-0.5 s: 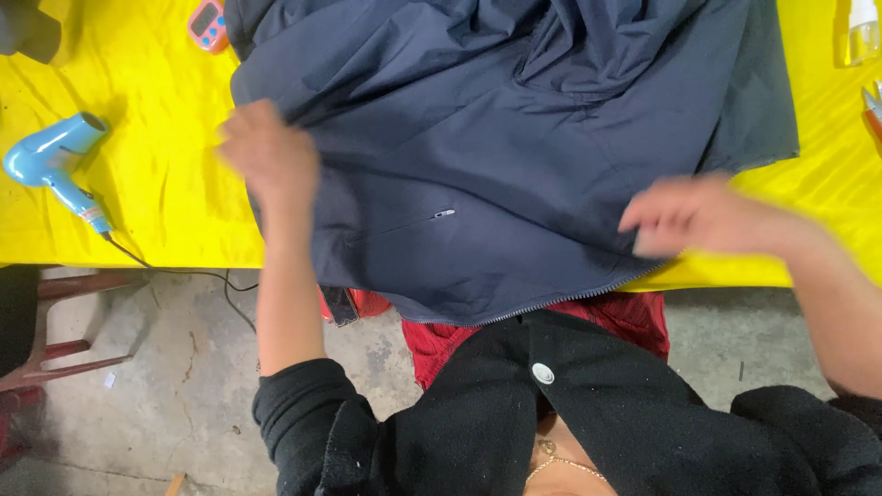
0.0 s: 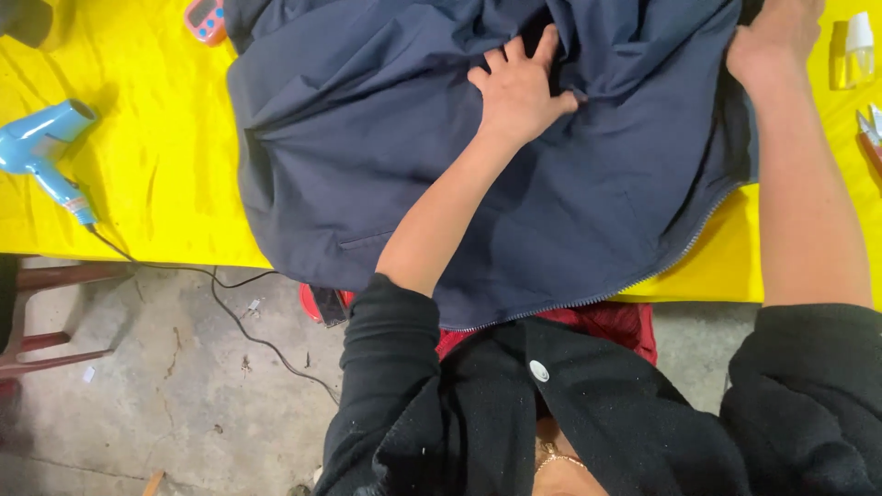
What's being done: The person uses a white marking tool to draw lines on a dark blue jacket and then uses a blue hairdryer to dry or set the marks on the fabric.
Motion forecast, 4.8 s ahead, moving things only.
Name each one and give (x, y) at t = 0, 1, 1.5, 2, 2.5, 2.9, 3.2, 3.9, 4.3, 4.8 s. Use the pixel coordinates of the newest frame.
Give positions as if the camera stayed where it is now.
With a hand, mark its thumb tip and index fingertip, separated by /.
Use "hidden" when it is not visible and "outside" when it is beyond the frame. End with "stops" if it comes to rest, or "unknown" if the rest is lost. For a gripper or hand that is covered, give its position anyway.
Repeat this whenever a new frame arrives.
left hand: (577, 99)/(551, 34) (576, 78)/(613, 17) (593, 85)/(616, 8) (609, 164)/(612, 79) (566, 170)/(549, 96) (542, 190)/(524, 129) (542, 193)/(543, 139) (545, 189)/(548, 137) (547, 195)/(529, 116) (634, 147)/(648, 61)
right hand: (746, 21)/outside (648, 256)/(587, 214) (644, 286)/(623, 282) (618, 104)/(627, 45) (561, 158)/(547, 108) (584, 81)/(611, 21) (578, 83)/(582, 33) (562, 87)/(589, 42) (663, 187)/(676, 132) (721, 14)/outside

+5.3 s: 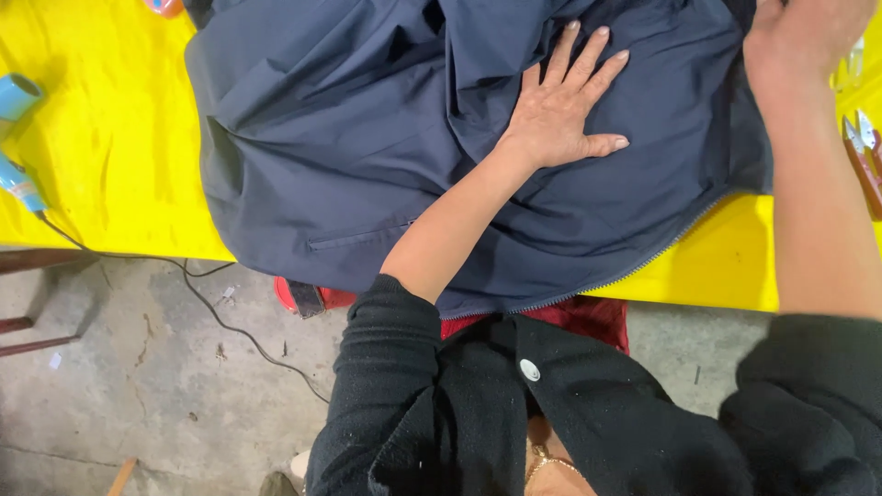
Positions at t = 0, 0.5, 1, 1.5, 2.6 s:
dark blue jacket: (482, 138) (489, 137) (497, 131) (484, 130) (453, 113)
left hand: (626, 143)/(625, 52) (525, 157)/(503, 79) (522, 163)/(499, 75) (358, 72)/(299, 12) unknown
right hand: outside (600, 103)/(631, 30) (523, 144)/(532, 91) (479, 170)/(474, 122) (447, 130)/(433, 53)

